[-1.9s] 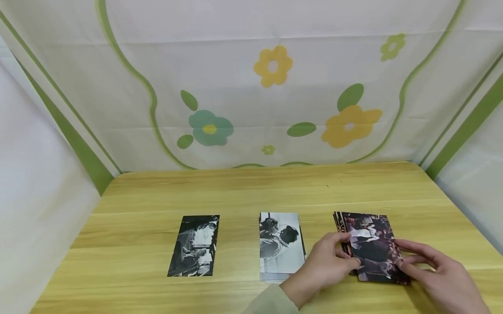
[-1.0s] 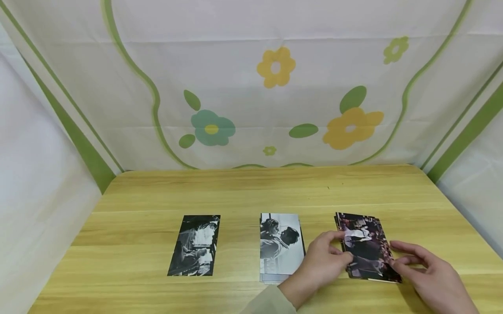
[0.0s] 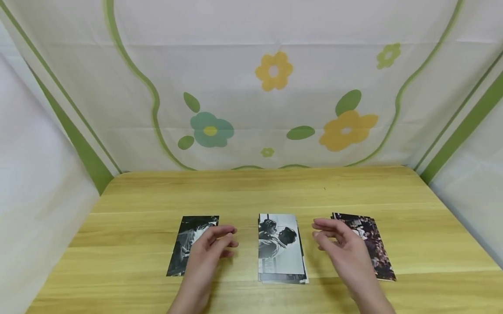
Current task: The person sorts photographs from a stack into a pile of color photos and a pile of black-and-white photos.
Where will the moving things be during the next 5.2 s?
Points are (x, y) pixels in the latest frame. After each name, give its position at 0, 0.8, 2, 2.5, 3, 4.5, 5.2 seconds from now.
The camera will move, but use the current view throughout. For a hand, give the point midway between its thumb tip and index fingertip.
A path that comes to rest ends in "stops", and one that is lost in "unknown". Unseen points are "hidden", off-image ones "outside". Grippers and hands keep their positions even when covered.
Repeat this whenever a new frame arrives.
left hand: (233, 233) (247, 242) (245, 240) stops
right hand: (316, 228) (304, 234) stops

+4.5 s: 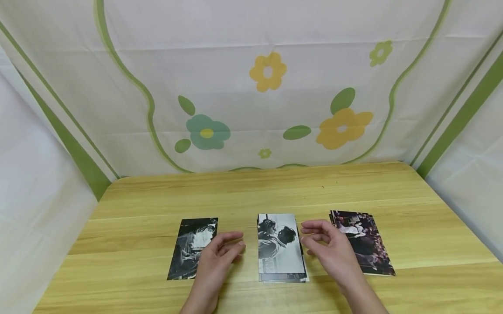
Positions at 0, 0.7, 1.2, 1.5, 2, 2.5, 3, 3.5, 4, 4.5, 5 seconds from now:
left hand: (242, 241) (242, 241) (248, 242) (256, 249) (266, 252) (267, 252) (266, 251) (264, 250) (264, 251) (265, 253) (260, 250)
right hand: (302, 234) (302, 234) (303, 235) (301, 237) (296, 239) (296, 239) (295, 240) (293, 242) (290, 243) (288, 245) (296, 239)

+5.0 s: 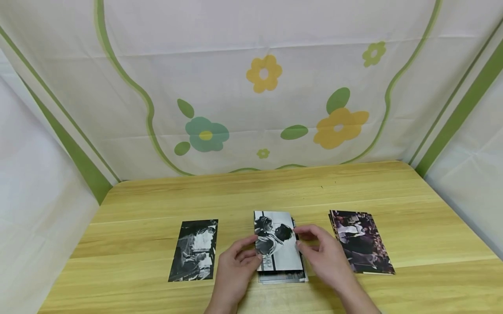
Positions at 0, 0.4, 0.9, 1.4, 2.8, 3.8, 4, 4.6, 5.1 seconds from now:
black-and-white photo of a couple: (276, 241) (277, 237) (274, 234) (271, 232) (269, 231) (258, 233) (243, 237) (200, 243) (194, 245)
left hand: (260, 250) (259, 248) (254, 245) (252, 244) (249, 242) (238, 243) (223, 247) (179, 253) (173, 255)
right hand: (295, 239) (296, 237) (293, 236) (291, 236) (288, 237) (276, 241) (261, 246) (214, 255) (203, 255)

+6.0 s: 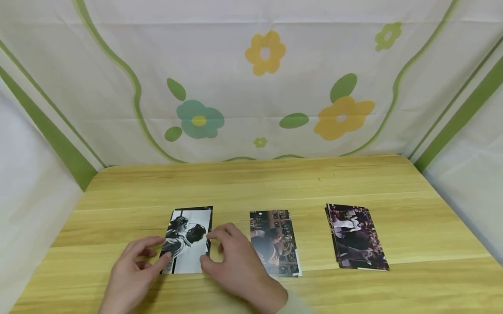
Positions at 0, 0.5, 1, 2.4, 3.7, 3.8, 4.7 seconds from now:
left hand: (166, 249) (218, 242) (253, 241) (260, 244) (258, 240) stops
right hand: (203, 250) (256, 239) (289, 235) (288, 237) stops

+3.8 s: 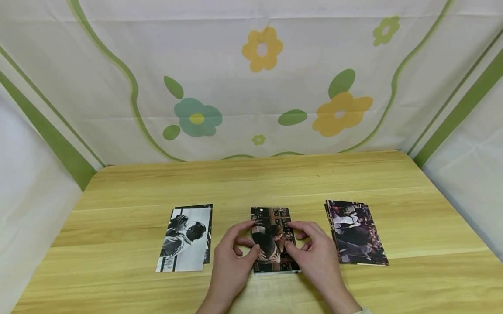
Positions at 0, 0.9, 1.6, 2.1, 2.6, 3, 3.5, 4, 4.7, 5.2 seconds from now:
color photo with warm brown tones: (273, 239) (274, 239) (272, 233) (269, 228) (266, 224) stops
left hand: (257, 237) (255, 239) (251, 237) (250, 234) (246, 228) (242, 226) stops
right hand: (287, 236) (287, 236) (292, 229) (292, 231) (289, 225) stops

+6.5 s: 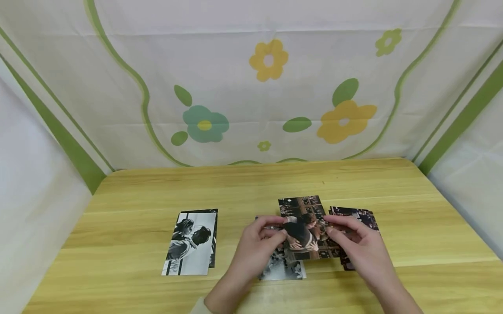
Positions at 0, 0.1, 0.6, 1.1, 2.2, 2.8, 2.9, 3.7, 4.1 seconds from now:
color photo with warm brown tones: (307, 227) (313, 228) (340, 230) (361, 238) stops
left hand: (288, 230) (295, 231) (328, 232) (353, 243) (353, 244) (342, 242) (337, 240) (253, 240) (245, 240)
right hand: (327, 224) (333, 225) (365, 230) (389, 236) (384, 243) (389, 238) (386, 237) (306, 231) (305, 233)

